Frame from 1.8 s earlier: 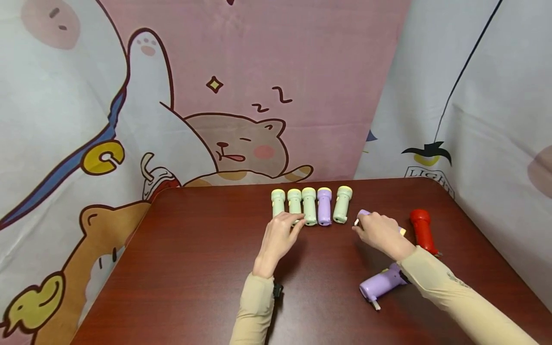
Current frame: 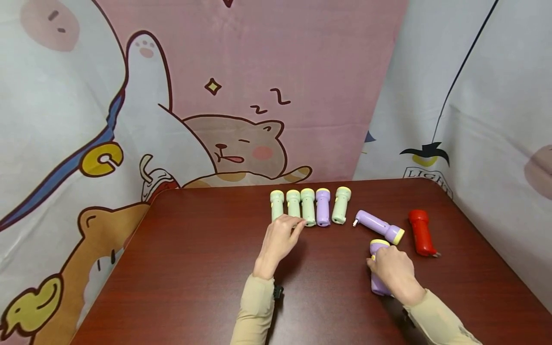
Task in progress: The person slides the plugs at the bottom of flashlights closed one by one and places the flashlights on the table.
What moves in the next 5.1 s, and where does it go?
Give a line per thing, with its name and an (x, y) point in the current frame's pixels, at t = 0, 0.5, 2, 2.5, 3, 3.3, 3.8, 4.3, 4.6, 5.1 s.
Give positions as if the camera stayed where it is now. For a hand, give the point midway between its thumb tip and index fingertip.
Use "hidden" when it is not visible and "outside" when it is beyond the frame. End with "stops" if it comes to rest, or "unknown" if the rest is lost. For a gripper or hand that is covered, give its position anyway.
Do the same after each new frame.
purple flashlight with yellow rim: (380, 267) (366, 246) (330, 211) (321, 208) stops
right hand: (380, 265) (369, 245) (332, 210) (324, 206) (322, 208) stops

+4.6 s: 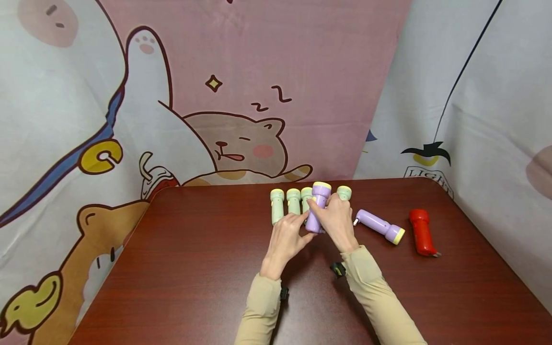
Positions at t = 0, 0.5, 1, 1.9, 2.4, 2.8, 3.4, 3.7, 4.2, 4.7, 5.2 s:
purple flashlight with yellow rim: (317, 207) (318, 208) (318, 209) (318, 210) (319, 209) (319, 209) (319, 210) (320, 211) (322, 211) (338, 207) (349, 205)
right hand: (320, 205) (320, 206) (321, 207) (321, 207) (321, 207) (321, 207) (321, 208) (322, 208) (325, 210) (341, 206) (352, 204)

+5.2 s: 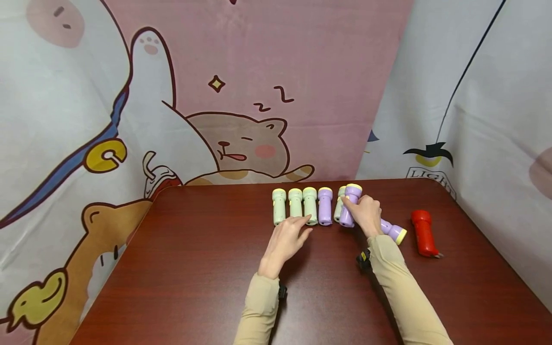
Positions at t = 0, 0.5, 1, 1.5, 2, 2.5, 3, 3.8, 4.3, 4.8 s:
purple flashlight with yellow rim: (383, 226) (383, 226) (383, 226) (383, 226) (383, 226) (383, 226) (383, 226) (389, 224) (389, 215) (376, 208)
right hand: (353, 204) (359, 203) (362, 200) (361, 202) (363, 201) (370, 203) (382, 211) (383, 223) (383, 214) (370, 206)

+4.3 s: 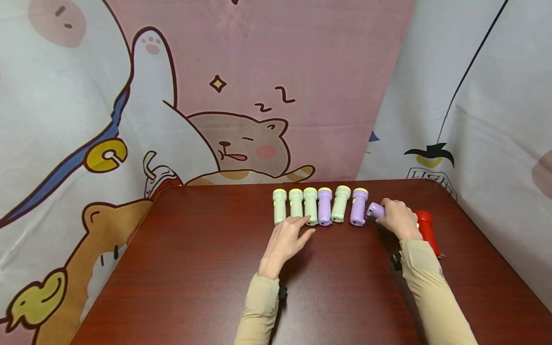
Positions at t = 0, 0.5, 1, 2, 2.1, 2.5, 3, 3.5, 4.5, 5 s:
purple flashlight with yellow rim: (392, 216) (379, 208) (359, 207) (332, 218) stops
right hand: (384, 215) (371, 207) (351, 208) (325, 221) (324, 221) (324, 221) stops

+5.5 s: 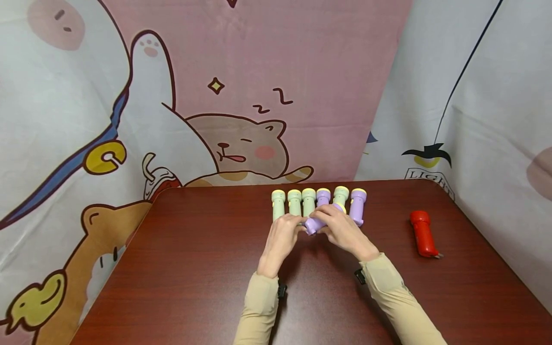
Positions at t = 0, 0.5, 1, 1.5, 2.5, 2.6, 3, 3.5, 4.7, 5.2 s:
purple flashlight with yellow rim: (325, 218) (326, 219) (330, 216) (358, 206) (376, 208) stops
red flashlight: (423, 234) (423, 234) (423, 234) (423, 234) (423, 234) (423, 234) (423, 234) (423, 234) (418, 231) (399, 216)
right hand: (318, 224) (319, 225) (325, 222) (354, 212) (379, 212) (379, 212) (383, 211) (405, 203) (424, 228) (405, 215)

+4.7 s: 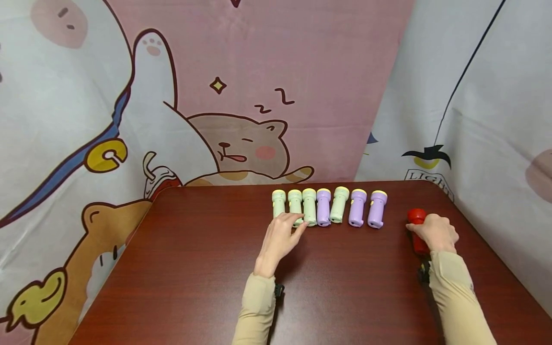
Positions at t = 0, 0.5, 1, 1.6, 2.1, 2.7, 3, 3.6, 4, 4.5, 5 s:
red flashlight: (419, 231) (402, 215) (383, 208) (359, 204) (342, 205) (327, 208) (324, 207) stops
left hand: (310, 221) (310, 221) (312, 221) (315, 223) (320, 225) stops
right hand: (423, 228) (405, 215) (387, 204) (361, 202) (341, 203) (327, 205) (324, 206) stops

